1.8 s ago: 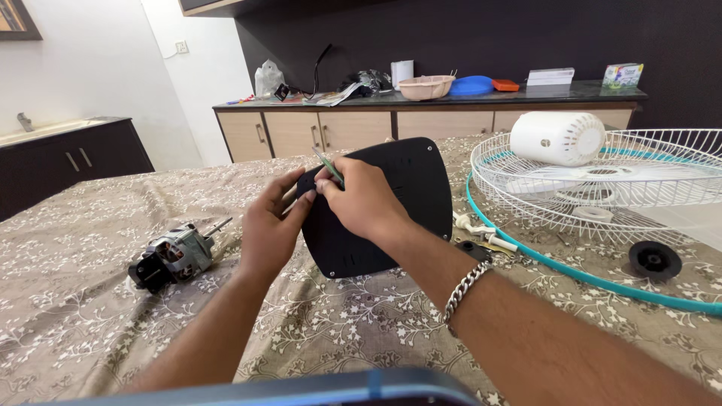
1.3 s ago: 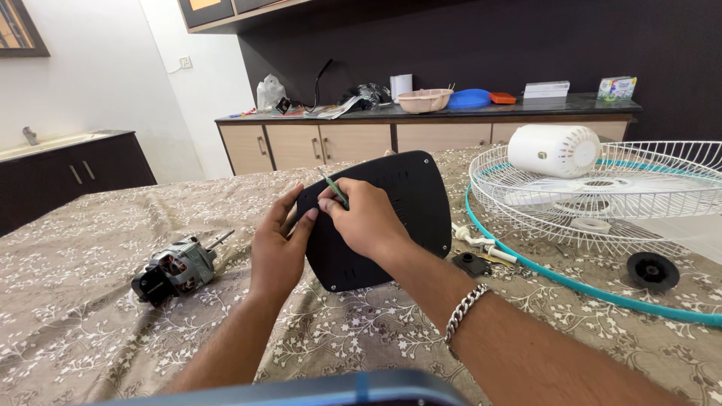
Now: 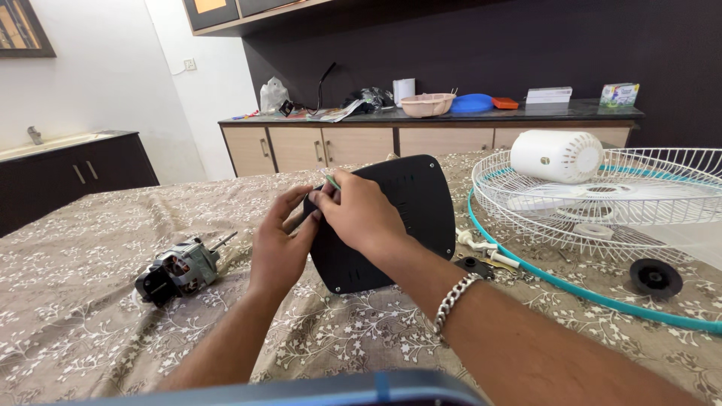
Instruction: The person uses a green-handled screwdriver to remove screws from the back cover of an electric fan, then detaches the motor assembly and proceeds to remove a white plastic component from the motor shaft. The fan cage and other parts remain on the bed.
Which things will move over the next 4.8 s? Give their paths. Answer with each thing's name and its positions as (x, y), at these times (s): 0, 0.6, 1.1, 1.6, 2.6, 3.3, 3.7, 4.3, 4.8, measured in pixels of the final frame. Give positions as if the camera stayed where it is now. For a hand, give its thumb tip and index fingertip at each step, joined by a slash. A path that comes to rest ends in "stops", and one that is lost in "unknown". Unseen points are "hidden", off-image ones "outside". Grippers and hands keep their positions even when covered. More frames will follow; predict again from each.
green-handled screwdriver: (333, 183) (346, 195) (354, 196) (342, 202) (325, 199) (335, 201) hidden hidden hidden
right hand: (321, 198)/(334, 202) (342, 199)/(347, 190) (340, 203)/(349, 191) (329, 207)/(340, 196) (308, 199)/(315, 178) (317, 222)/(289, 191) (315, 214)/(289, 194) (310, 212)/(283, 171) (314, 216)/(287, 182)

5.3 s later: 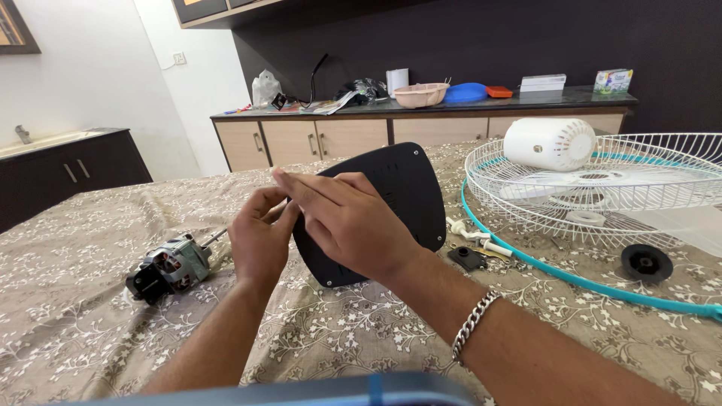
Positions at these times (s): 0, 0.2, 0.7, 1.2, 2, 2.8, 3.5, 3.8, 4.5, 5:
black and teal fan base: (372, 214) (372, 214) (374, 215) (373, 213) (373, 215) (373, 215) (368, 213) (360, 214) (341, 209) (344, 208)
green-handled screwdriver: hidden hidden hidden hidden hidden (303, 195) (315, 196) (315, 189) (308, 189) (322, 192)
left hand: (296, 203)/(289, 193) (295, 205)/(289, 186) (295, 204)/(292, 198) (293, 211)/(294, 203) (298, 205)/(294, 198) (298, 204)/(293, 192) (312, 214)/(284, 181) (317, 213)/(286, 174) (312, 214)/(276, 175) (316, 210)/(282, 167)
right hand: (312, 216)/(280, 178) (294, 214)/(267, 194) (292, 214)/(265, 197) (294, 215)/(285, 199) (298, 208)/(298, 195) (306, 205)/(294, 179) (315, 201)/(335, 188) (316, 194)/(334, 181) (314, 194)/(334, 194) (327, 180)/(323, 209)

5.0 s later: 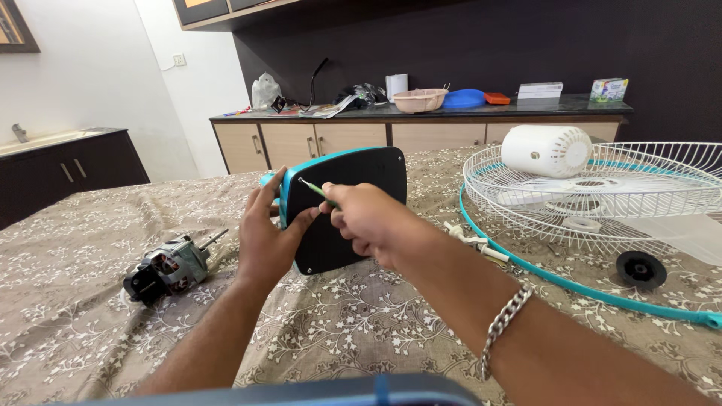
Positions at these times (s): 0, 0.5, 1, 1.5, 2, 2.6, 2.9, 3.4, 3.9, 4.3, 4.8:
black and teal fan base: (343, 210) (345, 209) (341, 212) (317, 231) (313, 228) (312, 228) (299, 231) (208, 251) (157, 264) stops
green-handled screwdriver: (322, 194) (319, 185) (329, 196) (415, 177) (405, 229) (398, 224) (391, 230) (308, 251) (359, 236) (413, 254) hidden
metal fan motor assembly: (169, 268) (169, 268) (169, 268) (169, 268) (169, 268) (182, 257) (170, 260) (52, 172) (220, 101) (366, 218) (368, 253)
left hand: (315, 212)/(282, 169) (321, 212)/(289, 167) (302, 210)/(275, 172) (247, 212)/(251, 187) (226, 208)/(218, 202) (204, 290)/(166, 241) (191, 289)/(146, 246) (106, 197)/(8, 174) (272, 168)/(216, 72) (370, 263)/(365, 187) (369, 296)/(370, 221)
right hand: (326, 182)/(322, 211) (326, 190)/(338, 205) (332, 184)/(323, 208) (372, 197)/(409, 202) (369, 269)/(403, 247) (365, 250)/(388, 234) (367, 255)/(381, 240) (288, 276)/(292, 254) (356, 240)/(365, 247) (420, 269)/(427, 239) (412, 254)/(403, 221)

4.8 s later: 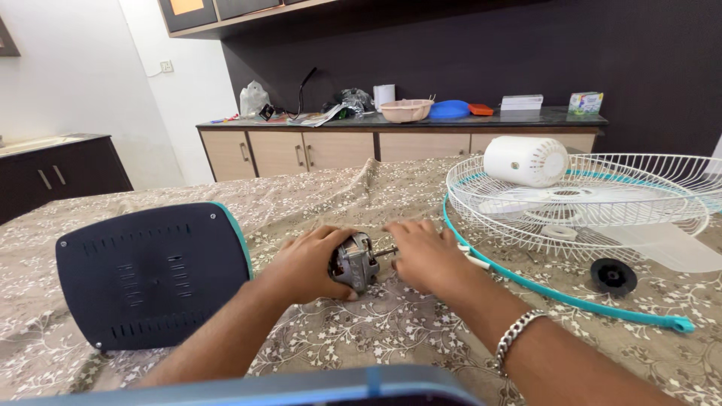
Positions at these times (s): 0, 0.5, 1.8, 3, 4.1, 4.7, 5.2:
black and teal fan base: (153, 276) (154, 276) (130, 268) stops
left hand: (355, 304)/(356, 231) (249, 250)/(220, 199) (294, 241)/(296, 264) (337, 282)/(311, 263) (356, 300)/(356, 241) (356, 291)/(355, 237) (357, 294)/(339, 231)
right hand: (397, 262)/(389, 229) (391, 264)/(385, 260) (392, 252)/(407, 243) (373, 272)/(391, 250) (439, 258)/(430, 254) (459, 261)/(464, 257) (456, 258)/(464, 251)

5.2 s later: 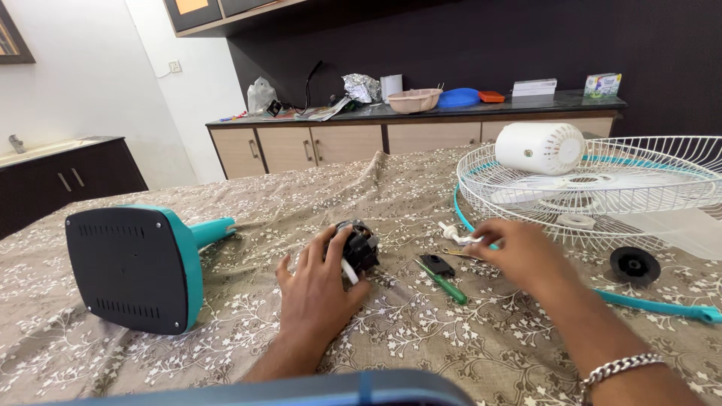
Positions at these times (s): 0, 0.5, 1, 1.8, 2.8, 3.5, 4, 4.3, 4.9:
right hand: (465, 249)/(474, 243) (460, 253)/(459, 248) (517, 257)/(520, 252) (503, 277)/(494, 266) (411, 228)/(405, 213) (347, 242)/(350, 231) (350, 245)/(354, 234) (353, 239)/(349, 231) (350, 238)/(346, 237)

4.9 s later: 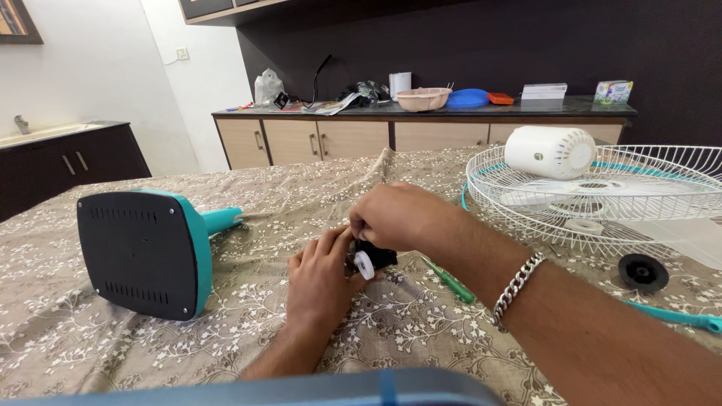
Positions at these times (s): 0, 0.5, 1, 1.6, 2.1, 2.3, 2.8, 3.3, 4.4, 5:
green-handled screwdriver: (452, 282) (452, 282) (452, 282) (430, 216) (415, 224) (410, 228) (404, 253) (394, 253) (392, 235) hidden
metal fan motor assembly: (370, 253) (370, 254) (370, 244) (371, 242) (370, 243) (371, 242) (366, 243) (365, 238) (364, 246) (367, 250)
right hand: (364, 233)/(359, 233) (363, 234)/(364, 225) (421, 261)/(443, 251) (426, 202)/(417, 195) (403, 232)/(406, 213) (400, 239)/(398, 224) (387, 255)/(390, 239) (376, 260)/(384, 239) (373, 241)/(384, 220) (375, 248)/(366, 213)

